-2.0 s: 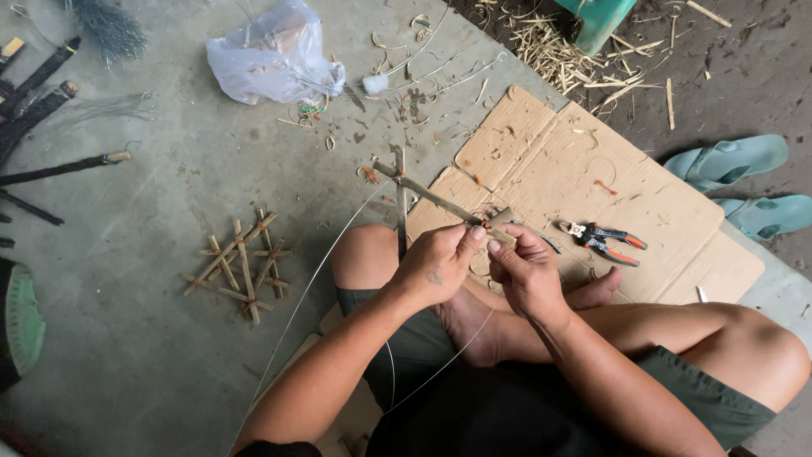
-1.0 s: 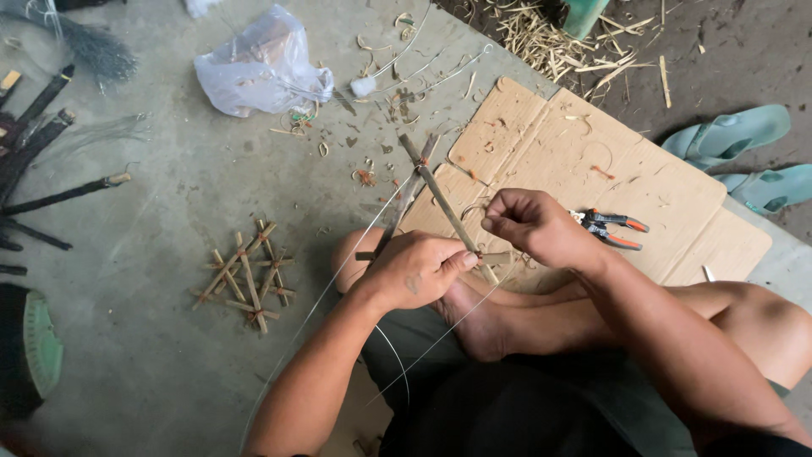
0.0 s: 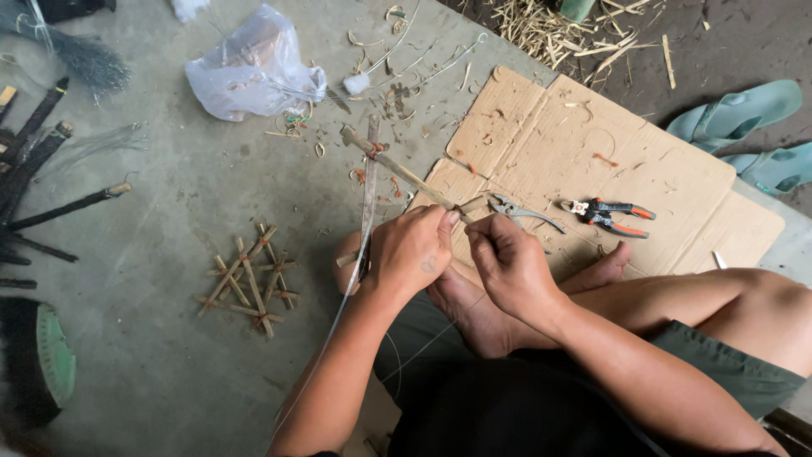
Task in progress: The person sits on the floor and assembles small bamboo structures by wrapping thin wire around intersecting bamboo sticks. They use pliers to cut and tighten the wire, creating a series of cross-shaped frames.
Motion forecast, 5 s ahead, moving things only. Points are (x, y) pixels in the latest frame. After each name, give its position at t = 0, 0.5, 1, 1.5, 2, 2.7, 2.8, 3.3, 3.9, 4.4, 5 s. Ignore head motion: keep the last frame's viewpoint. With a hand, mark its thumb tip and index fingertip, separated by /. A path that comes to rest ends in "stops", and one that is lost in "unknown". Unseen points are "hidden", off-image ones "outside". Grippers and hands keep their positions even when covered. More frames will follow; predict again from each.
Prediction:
bamboo triangle frame with hanging wire: (401, 201) (399, 206) (407, 209) (404, 248) (389, 212) (386, 195) (381, 197) (377, 208) (384, 208) (384, 211) (390, 213)
left hand: (452, 217)/(441, 226) (452, 210)/(444, 225) (450, 220)/(448, 244) (449, 276)/(443, 282) (437, 230)/(430, 227) (432, 191)/(431, 184) (433, 183)/(435, 183) (431, 172)/(438, 171) (437, 165)/(439, 160) (436, 168)/(444, 167) (434, 170)/(433, 161)
right hand: (473, 236)/(472, 234) (468, 243)/(460, 241) (468, 242)/(462, 249) (472, 255)/(461, 249) (457, 229)/(452, 218) (443, 194)/(450, 183) (445, 192)/(450, 181) (448, 194)/(452, 183) (460, 178)/(458, 169) (452, 182)/(456, 175) (451, 174)/(454, 170)

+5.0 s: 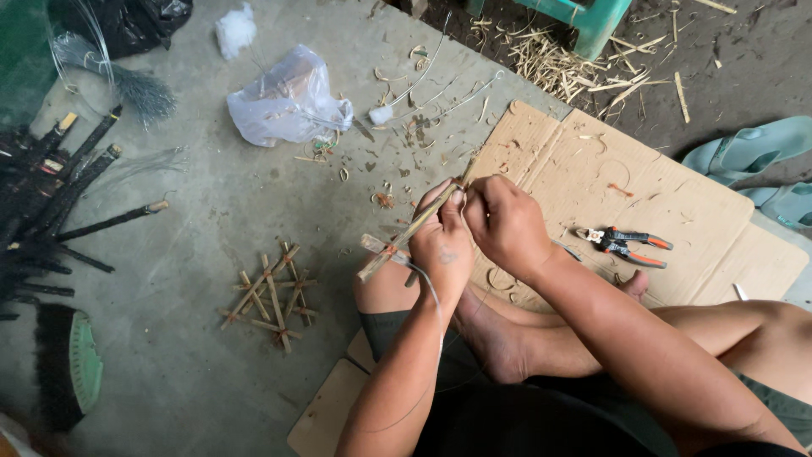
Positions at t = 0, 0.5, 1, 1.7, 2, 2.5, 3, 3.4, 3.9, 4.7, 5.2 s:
bamboo triangle frame with hanging wire: (412, 232) (413, 231) (413, 229) (412, 225) (414, 229) (393, 233) (379, 234) (394, 200) (422, 189) (386, 212) (385, 189)
grey metal pliers: (566, 250) (566, 250) (566, 250) (566, 250) (566, 250) (566, 250) (532, 239) (486, 285) (476, 452) hidden (464, 431)
left hand: (455, 193)/(454, 184) (453, 192)/(449, 181) (454, 194)/(452, 184) (453, 198)/(450, 188) (453, 199)/(453, 191) (438, 201)/(437, 189) (428, 210)/(428, 197) (443, 182)/(449, 167) (475, 170)/(484, 149) (461, 195)/(464, 171) (456, 171)/(458, 150)
right hand: (471, 197)/(475, 193) (476, 193)/(483, 199) (473, 205)/(474, 197) (471, 216)/(472, 201) (470, 212)/(474, 206) (522, 194)/(517, 195) (555, 253)/(556, 243) (516, 265)/(496, 231) (534, 254)/(520, 242) (515, 310)/(499, 300) (517, 263)/(488, 238)

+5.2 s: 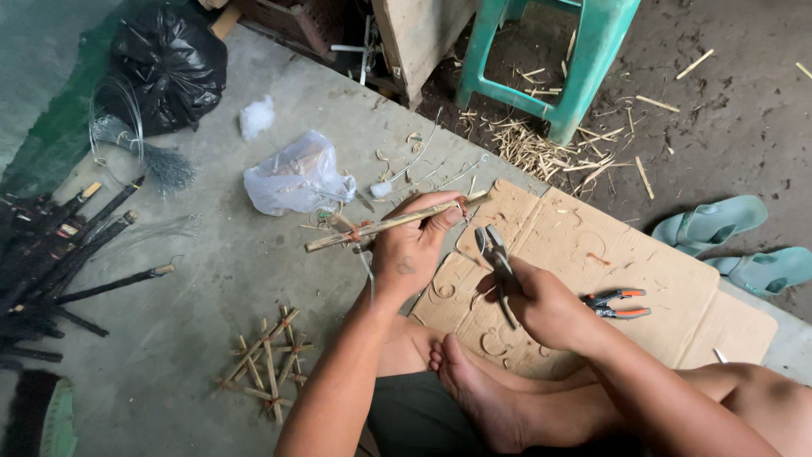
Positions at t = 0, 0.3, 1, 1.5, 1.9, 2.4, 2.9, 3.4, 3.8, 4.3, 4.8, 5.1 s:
bamboo triangle frame with hanging wire: (396, 225) (407, 224) (407, 242) (402, 242) (411, 255) (404, 248) (405, 252) (406, 252) (406, 254) (412, 249) (414, 250) (407, 254)
grey metal pliers: (500, 267) (504, 253) (490, 251) (484, 254) (482, 264) (475, 281) (486, 263) (478, 260) (484, 262) (480, 274) (485, 272) (486, 281)
left hand: (455, 210)/(455, 196) (458, 211)/(457, 198) (453, 225)/(461, 208) (451, 227)/(458, 216) (434, 225)/(451, 204) (446, 223)/(448, 210) (441, 238)/(452, 216) (440, 242)/(456, 218) (442, 241)/(453, 217) (449, 231)/(453, 212) stops
right hand: (507, 299)/(481, 278) (517, 282)/(503, 252) (526, 280)/(505, 221) (519, 281)/(497, 234) (493, 300)/(478, 289) (482, 322)/(457, 293) (522, 288)/(498, 238) (511, 292)/(489, 251) (504, 291)/(494, 274) (497, 315)/(470, 291) (503, 315)/(473, 292) (499, 325)/(483, 311)

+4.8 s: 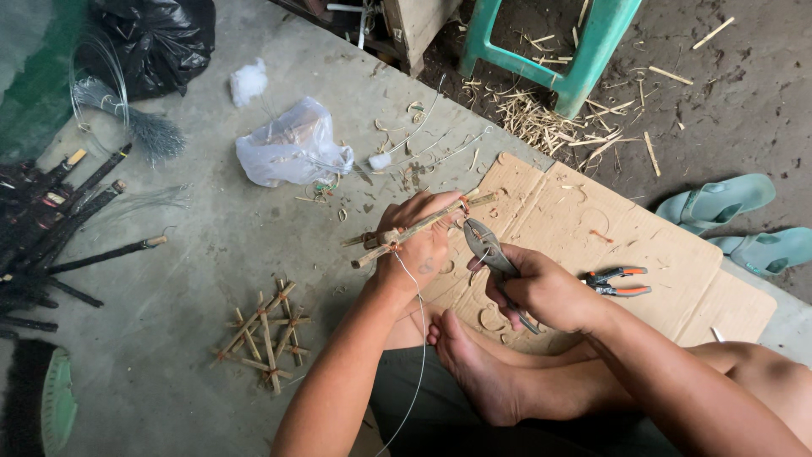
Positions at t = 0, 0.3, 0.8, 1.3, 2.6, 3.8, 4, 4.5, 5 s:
bamboo triangle frame with hanging wire: (416, 230) (409, 234) (408, 248) (404, 237) (418, 246) (412, 242) (419, 238) (413, 222) (544, 275)
grey metal pliers: (494, 258) (492, 268) (482, 277) (499, 262) (492, 290) (493, 267) (498, 276) (514, 294) (522, 305)
left hand: (453, 212)/(458, 193) (455, 213)/(457, 197) (458, 225)/(461, 211) (441, 231)/(455, 212) (453, 238)/(465, 223) (438, 248)/(465, 225) (451, 237)/(469, 223) (469, 235)/(472, 237) (565, 340)/(547, 331)
right hand: (506, 297)/(476, 274) (501, 308)/(486, 293) (499, 330)/(487, 314) (519, 297)/(498, 270) (501, 335)/(473, 310) (512, 292)/(504, 274) (505, 307)/(486, 297) (522, 313)/(520, 297) (538, 252)/(521, 249)

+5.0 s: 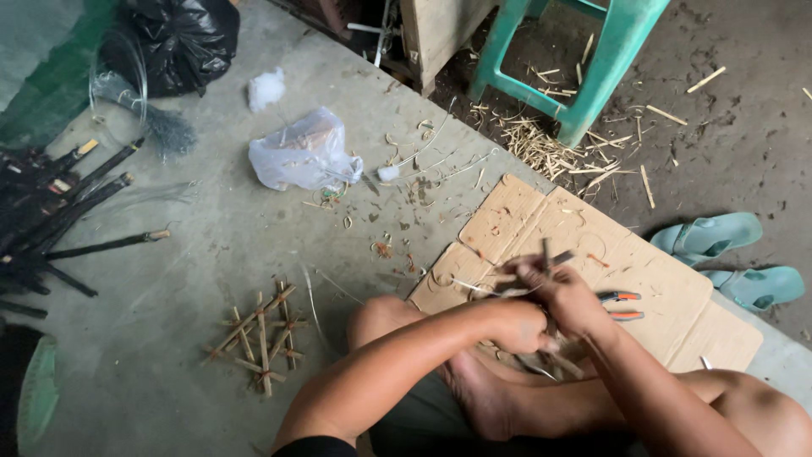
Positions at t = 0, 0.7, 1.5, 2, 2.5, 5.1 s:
bamboo triangle frame with hanging wire: (533, 286) (560, 250) (538, 248) (509, 246) (527, 234) (507, 265)
left hand: (552, 349)/(535, 341) (376, 37)/(365, 43) outside outside outside outside
right hand: (528, 263)/(512, 260) (583, 213)/(570, 215) (555, 216)/(544, 218) (528, 219)/(518, 228) (529, 237)/(537, 217) (470, 236)/(484, 203)

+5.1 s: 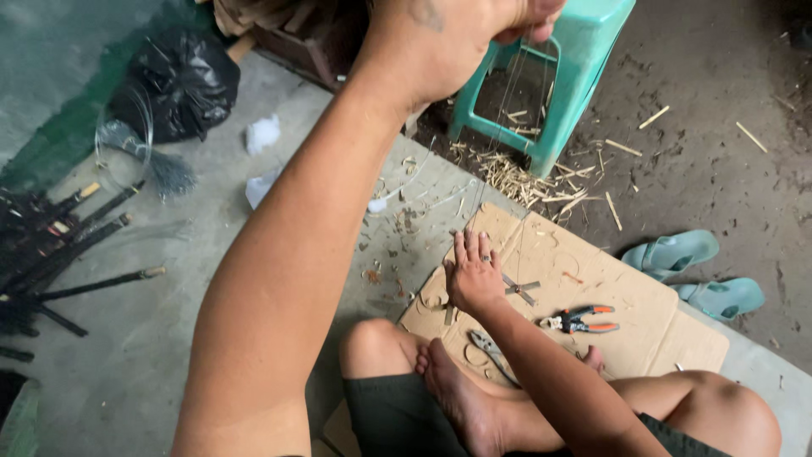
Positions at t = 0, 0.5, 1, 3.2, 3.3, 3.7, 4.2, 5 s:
bamboo triangle frame with hanging wire: (482, 289) (477, 286) (453, 288) hidden outside outside hidden hidden
left hand: (539, 1)/(539, 11) outside/(541, 2) outside unknown
right hand: (447, 261)/(460, 231) (443, 265)/(452, 235) (414, 282)/(410, 250) (407, 329)/(394, 349) (405, 327)/(395, 349) (409, 344)/(388, 359) (522, 289)/(523, 279) (639, 313)/(644, 302)

